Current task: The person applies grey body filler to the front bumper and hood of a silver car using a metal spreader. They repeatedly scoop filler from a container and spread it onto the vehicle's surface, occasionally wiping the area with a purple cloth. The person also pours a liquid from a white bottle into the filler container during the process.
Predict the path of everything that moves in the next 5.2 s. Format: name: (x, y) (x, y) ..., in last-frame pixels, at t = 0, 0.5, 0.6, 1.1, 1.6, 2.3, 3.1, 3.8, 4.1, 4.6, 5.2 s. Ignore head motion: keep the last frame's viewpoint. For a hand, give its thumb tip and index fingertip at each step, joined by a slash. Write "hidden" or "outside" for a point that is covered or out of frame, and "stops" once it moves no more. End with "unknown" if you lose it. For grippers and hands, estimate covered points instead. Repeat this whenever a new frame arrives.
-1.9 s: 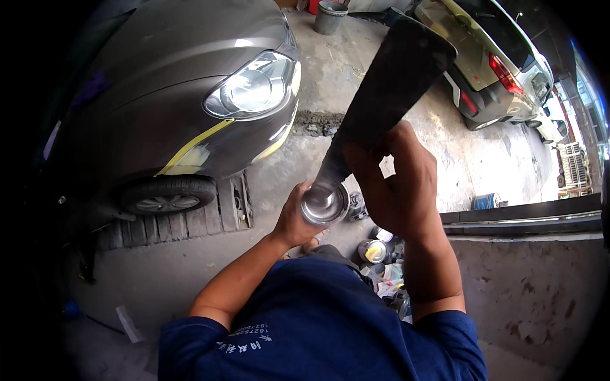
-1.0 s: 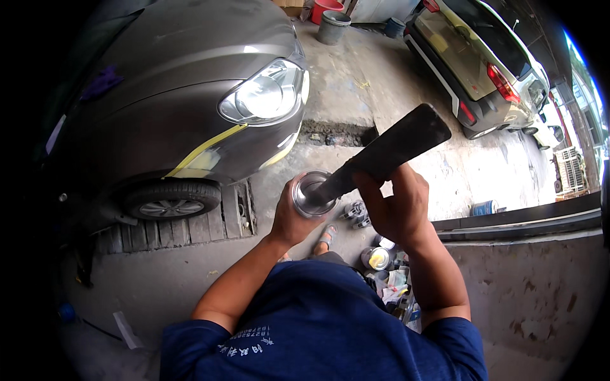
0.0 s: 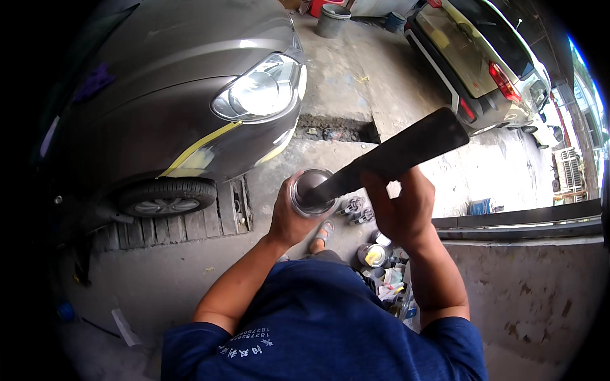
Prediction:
long flat metal stirring stick: (389, 160) (426, 146) (396, 163) (410, 147) (378, 160) (393, 145) (418, 133) (434, 146) (405, 167) (432, 148) (420, 150)
left hand: (327, 209)/(301, 170) (332, 209)/(306, 169) (333, 209)/(308, 170) (333, 210)/(309, 171) (330, 208)/(303, 170) (325, 209)/(298, 168) (329, 209)/(303, 169) (333, 211)/(308, 171) stops
right hand: (370, 170)/(377, 158) (389, 163)/(397, 154) (375, 175)/(382, 165) (404, 153)/(409, 144) (372, 163)/(378, 152) (374, 156)/(380, 145) (393, 149)/(400, 135) (409, 157)/(419, 145) (386, 177)/(392, 167) (390, 168)/(401, 155) (396, 163)/(405, 152)

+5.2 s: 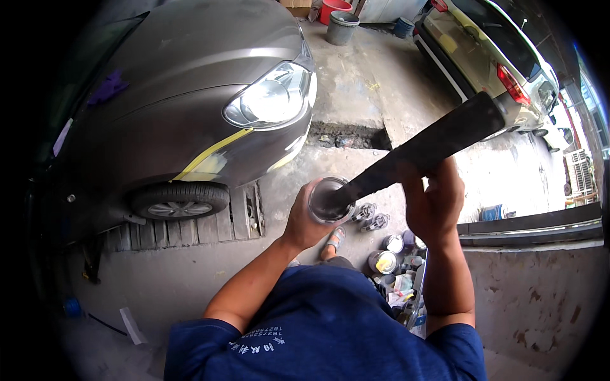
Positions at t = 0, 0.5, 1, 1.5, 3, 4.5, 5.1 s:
clear cup of grey paint: (331, 201) (327, 201) (327, 198) (323, 197) (309, 195) (303, 195) (301, 194)
long flat metal stirring stick: (421, 152) (413, 144) (402, 152) (414, 133) (394, 155) (385, 131) (354, 143)
left hand: (344, 217)/(322, 176) (341, 216)/(319, 176) (340, 214)/(316, 174) (339, 214)/(315, 173) (325, 212)/(298, 174) (321, 210)/(292, 173) (317, 208)/(289, 171)
right hand: (398, 166)/(406, 155) (374, 173)/(382, 159) (380, 165)/(387, 152) (388, 152)/(395, 139) (368, 167)/(379, 154) (359, 150)/(366, 136) (340, 157)/(345, 146)

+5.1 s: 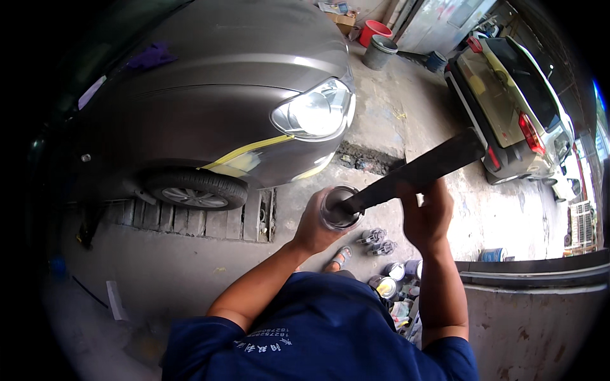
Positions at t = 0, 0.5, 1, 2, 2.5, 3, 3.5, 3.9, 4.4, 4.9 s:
clear cup of grey paint: (340, 209) (303, 180) (279, 142) (218, 138) (186, 138) (185, 131) (196, 126) (208, 124) (224, 135) (232, 137)
long flat metal stirring stick: (415, 174) (364, 109) (297, 59) (219, 76) (182, 75) (197, 70) (218, 73) (210, 54) (186, 68) (205, 82)
left hand: (353, 225)/(333, 185) (320, 190)/(297, 162) (295, 146)/(265, 135) (234, 142)/(207, 129) (200, 139)/(174, 131) (198, 132)/(173, 125) (210, 128)/(183, 123) (223, 128)/(196, 118) (236, 146)/(215, 121) (245, 150)/(225, 125)
right hand: (399, 184)/(407, 175) (351, 122)/(354, 111) (294, 70)/(295, 69) (220, 81)/(221, 78) (181, 82)/(187, 81) (205, 50)/(207, 54) (230, 45)/(228, 49) (215, 45)/(215, 47) (191, 77)/(195, 69) (256, 139)/(258, 132)

